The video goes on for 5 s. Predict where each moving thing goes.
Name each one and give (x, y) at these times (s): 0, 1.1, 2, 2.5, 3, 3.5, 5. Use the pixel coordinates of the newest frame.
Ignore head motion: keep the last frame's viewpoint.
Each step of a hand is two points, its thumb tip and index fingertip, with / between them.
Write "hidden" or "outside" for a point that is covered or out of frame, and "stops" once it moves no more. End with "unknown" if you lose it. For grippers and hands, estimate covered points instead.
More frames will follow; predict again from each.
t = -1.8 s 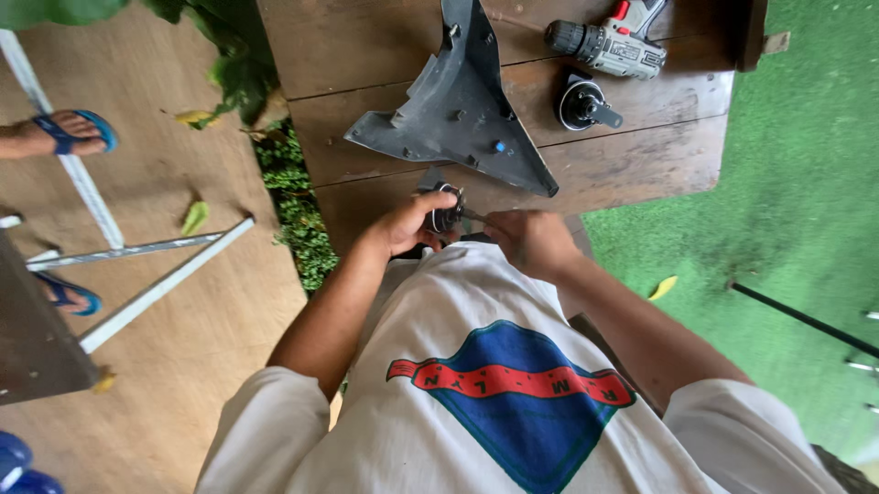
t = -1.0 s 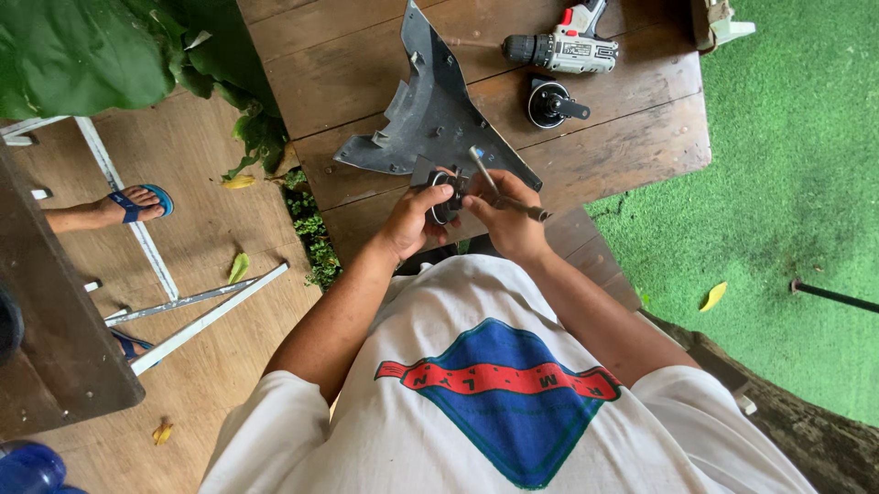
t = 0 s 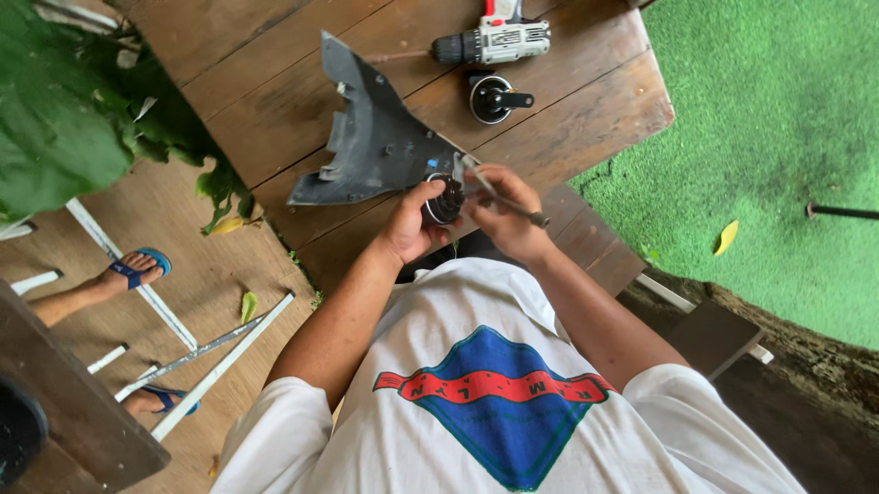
round black horn with chrome rim: (442, 199) (483, 143) (489, 161) (492, 156) (491, 157) (493, 150) (473, 122)
Y-shaped socket wrench: (497, 198) (582, 100) stops
flat black metal bracket: (457, 170) (494, 173) (493, 183) (490, 188) (489, 188) (492, 182) (500, 154)
small metal nut: hidden (495, 150) (499, 158) (503, 155) (503, 159) (507, 163) (490, 186)
left hand: (437, 183)/(455, 191) (486, 132)/(492, 134) (500, 138)/(501, 153) (504, 131)/(506, 150) (506, 134)/(504, 153) (512, 139)/(497, 136) (482, 140)/(476, 90)
right hand: (473, 207)/(476, 180) (509, 144)/(507, 139) (511, 154)/(515, 143) (513, 156)/(515, 145) (515, 154)/(513, 152) (523, 159)/(523, 136) (497, 105)/(508, 99)

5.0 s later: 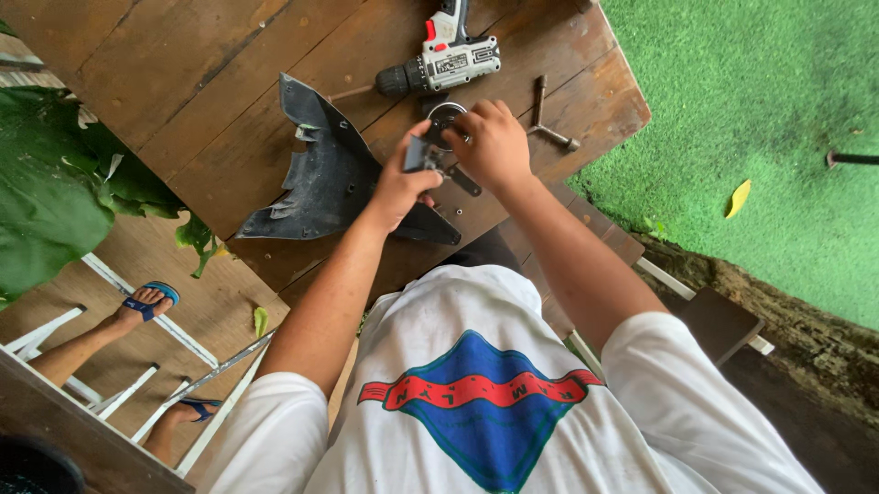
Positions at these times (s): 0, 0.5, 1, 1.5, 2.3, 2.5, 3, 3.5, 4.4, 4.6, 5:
round black horn with chrome rim: (427, 159) (425, 147) (411, 141) (400, 132) (387, 132) stops
Y-shaped socket wrench: (537, 128) (537, 128) (537, 128) (537, 124) (539, 138) (527, 141) (469, 119) (457, 136) (541, 119) (542, 127) (542, 127)
black plastic fairing panel: (334, 178) (334, 178) (334, 178) (334, 178) (323, 188) (302, 178) stops
flat black metal bracket: (471, 123) (471, 123) (471, 123) (471, 123) (471, 123) (471, 123) (467, 116) (466, 104) stops
left hand: (437, 179)/(426, 123) (433, 177)/(442, 119) (423, 165)/(429, 113) (396, 127)/(386, 113) (423, 219)/(426, 174) (396, 227)/(406, 187) (461, 154)/(440, 101) (464, 149)/(443, 100) (456, 134)/(454, 130) stops
right hand: (450, 138)/(461, 131) (460, 141)/(447, 129) (461, 137)/(447, 117) (546, 137)/(530, 116) (525, 136)/(522, 141) (513, 139)/(508, 142) (462, 131)/(476, 136) (477, 140)/(477, 138) (541, 138)/(530, 122) (472, 156)/(479, 106) (464, 146)/(473, 106)

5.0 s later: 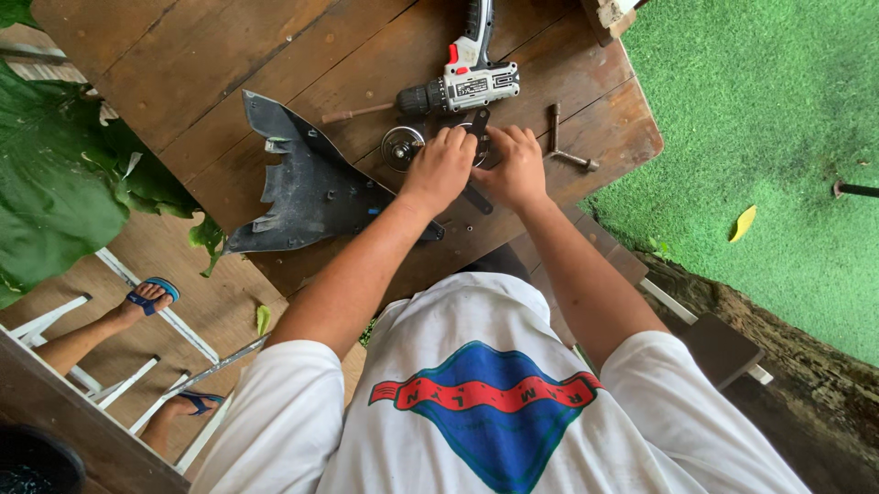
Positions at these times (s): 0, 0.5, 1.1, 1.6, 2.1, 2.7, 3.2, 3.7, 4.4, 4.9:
Y-shaped socket wrench: (555, 152) (556, 142) (504, 148) (481, 145) (480, 151) (560, 135) (545, 149) stops
grey cordless drill: (470, 88) (470, 88) (470, 88) (470, 88) (470, 88) (470, 88) (470, 88) (473, 59) (588, 141) (573, 138)
left hand: (466, 153)/(467, 151) (469, 167)/(475, 135) (479, 164)/(471, 128) (478, 162)/(468, 129) (477, 164)/(471, 134) (477, 161)/(477, 140) (483, 151)/(476, 147) (482, 162)/(474, 143) (483, 160)/(465, 117) (484, 160)/(466, 115)
right hand: (477, 165)/(488, 128) (559, 162)/(551, 133) (502, 155)/(500, 145) (482, 149)/(487, 156) (509, 160)/(492, 161) (583, 136)/(555, 135) (500, 64)/(464, 44) (492, 6)/outside (586, 196)/(599, 169) (574, 197)/(582, 171)

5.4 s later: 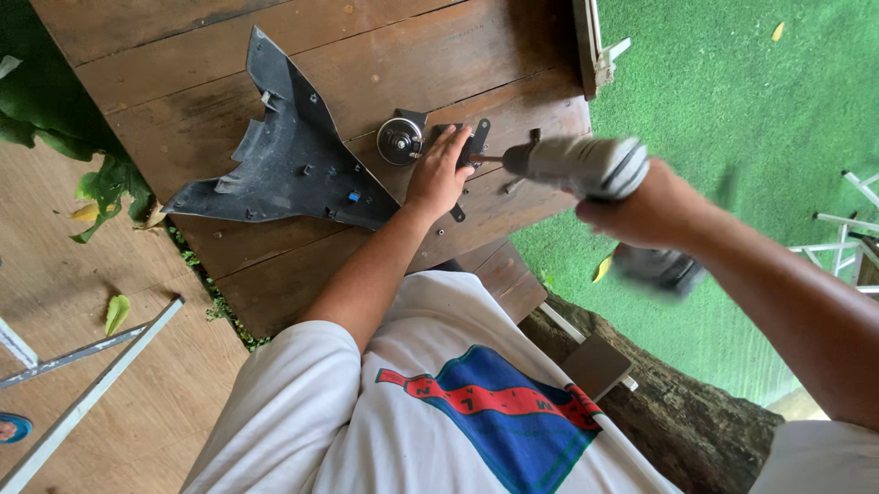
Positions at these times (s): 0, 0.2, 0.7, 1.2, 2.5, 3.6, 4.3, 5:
round black horn with chrome rim: (400, 140) (400, 140) (400, 140) (400, 140) (400, 140) hidden (416, 132) (423, 140)
grey cordless drill: (574, 163) (580, 157) (574, 164) (576, 160) (433, 41) (461, 48) (466, 66) (466, 66)
flat black metal bracket: (479, 136) (478, 137) (479, 136) (478, 136) (481, 141) (481, 141) (474, 159) (468, 175)
left hand: (471, 171)/(466, 125) (472, 170)/(462, 119) (471, 171)/(454, 111) (470, 170)/(456, 112) (406, 153)/(410, 146) (430, 102)/(432, 68) (404, 154)/(406, 115) (432, 176)/(443, 147)
right hand: (580, 214)/(583, 182) (562, 213)/(567, 188) (562, 216)/(558, 194) (562, 215)/(564, 199) (471, 79)/outside (480, 25)/(448, 12) (490, 162)/(470, 140) (478, 164)/(472, 151)

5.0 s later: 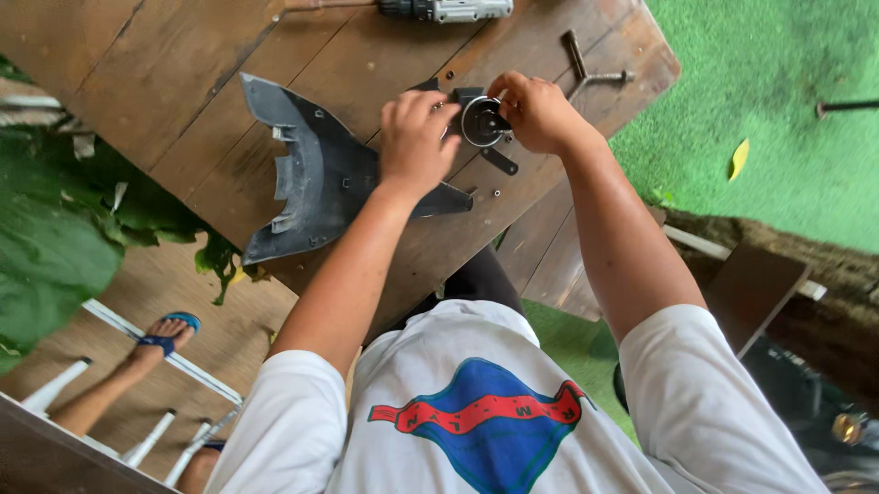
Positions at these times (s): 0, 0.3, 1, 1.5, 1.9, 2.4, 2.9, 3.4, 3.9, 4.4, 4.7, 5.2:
round black horn with chrome rim: (427, 104) (427, 104) (431, 117) (432, 116) (505, 160) (745, 396) outside outside outside outside outside outside
round black horn with chrome rim: (482, 121) (492, 119) (489, 113) (490, 110) (584, 184) (754, 406) outside outside outside outside outside outside
flat black metal bracket: (503, 123) (516, 114) (551, 131) (551, 131) (551, 131) (551, 131) hidden hidden hidden hidden hidden hidden
left hand: (460, 142)/(458, 106) (491, 149)/(495, 103) (430, 128)/(431, 118) (433, 150)/(431, 90) (485, 188)/(488, 133) (671, 380)/(711, 344) outside/(812, 489) outside outside outside outside outside
right hand: (508, 107)/(495, 96) (525, 99)/(526, 85) (459, 140)/(464, 125) (472, 139)/(505, 80) (555, 198)/(612, 162) (714, 410)/(776, 391) outside outside outside outside outside outside

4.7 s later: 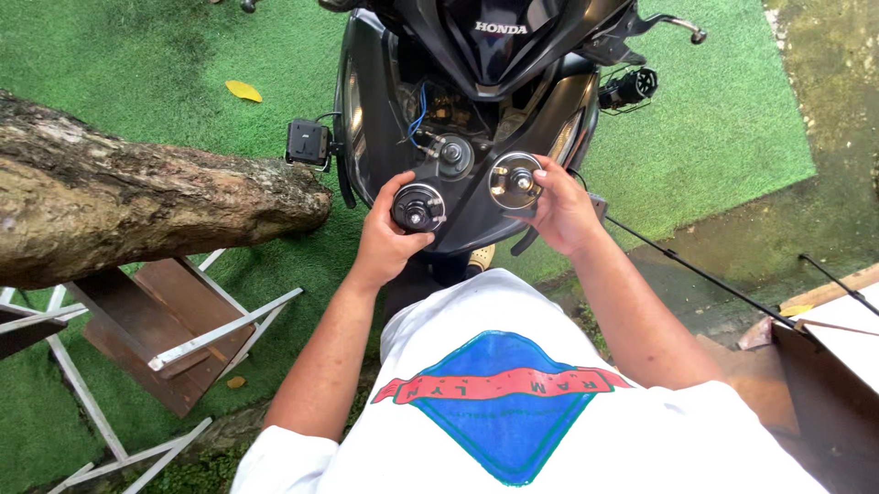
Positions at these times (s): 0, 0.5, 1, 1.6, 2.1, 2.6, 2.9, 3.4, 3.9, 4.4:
round black horn with chrome rim: (418, 209) (428, 190) (446, 182) (456, 187) (460, 188) (459, 187) (459, 188) (464, 177) (462, 170) (472, 171)
round black horn with chrome rim: (516, 180) (524, 165) (530, 177) (524, 190) (526, 190) (528, 185) (530, 186) (535, 182) (545, 173) (532, 189)
left hand: (434, 238)/(415, 173) (437, 228)/(416, 159) (421, 189)/(440, 147) (430, 165)/(452, 179) (434, 165)/(459, 176) (433, 161)/(458, 175) (435, 161)/(458, 174) (436, 153)/(461, 167) (435, 142)/(461, 161) (444, 157)/(467, 161)
right hand: (537, 173)/(521, 159) (548, 156)/(529, 144) (555, 166)/(530, 155) (546, 179)/(524, 169) (549, 180)/(530, 176) (552, 177)/(527, 170) (553, 177)/(528, 170) (559, 172)/(532, 168) (570, 160)/(543, 161) (557, 174)/(527, 174)

